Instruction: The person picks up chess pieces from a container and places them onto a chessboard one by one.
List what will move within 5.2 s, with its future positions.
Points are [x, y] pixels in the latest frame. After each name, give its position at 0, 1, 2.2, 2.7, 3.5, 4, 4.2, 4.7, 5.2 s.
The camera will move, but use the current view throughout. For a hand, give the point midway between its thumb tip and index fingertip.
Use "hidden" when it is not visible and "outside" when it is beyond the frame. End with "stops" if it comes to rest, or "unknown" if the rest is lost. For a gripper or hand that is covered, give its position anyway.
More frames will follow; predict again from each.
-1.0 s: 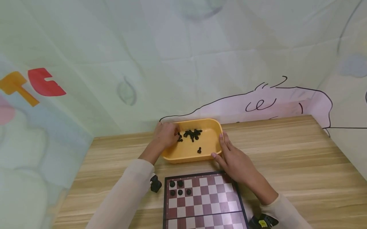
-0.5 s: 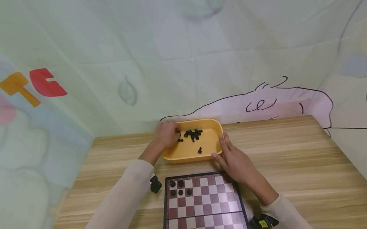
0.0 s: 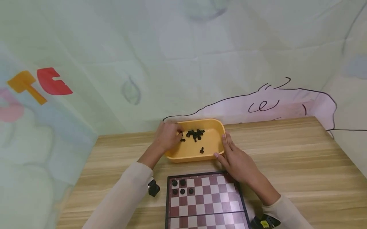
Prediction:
black chess bishop: [181, 134] [187, 136] [188, 152] [189, 157] [189, 169] [191, 176] [191, 177] [191, 181] [191, 181]
left hand: [176, 132] [181, 136] [181, 150] [183, 156] [183, 167] [185, 174] [186, 175] [185, 178] [185, 179]

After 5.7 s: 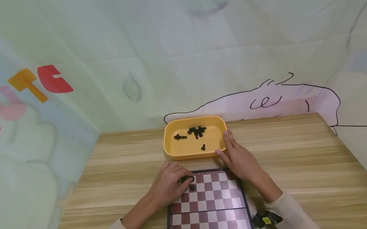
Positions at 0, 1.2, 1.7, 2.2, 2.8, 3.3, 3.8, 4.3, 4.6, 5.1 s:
left hand: [186, 177] [187, 177] [185, 176] [179, 165] [171, 155] [167, 150] stops

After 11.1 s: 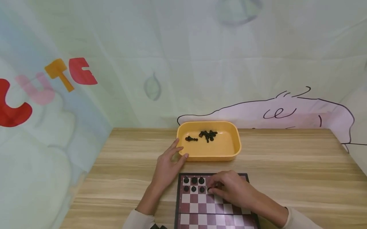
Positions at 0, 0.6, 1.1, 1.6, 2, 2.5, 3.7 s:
right hand: [201, 189] [201, 189] [201, 189] [200, 188] [200, 179] [199, 164] [191, 137]

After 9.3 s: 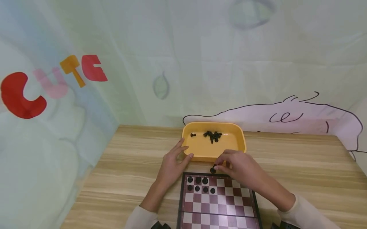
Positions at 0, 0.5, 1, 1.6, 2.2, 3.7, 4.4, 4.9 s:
tall black chess piece: [213, 169] [214, 174] [213, 180] stops
right hand: [208, 167] [207, 173] [207, 177] [206, 178] [206, 178] [207, 171] [210, 161] [208, 150]

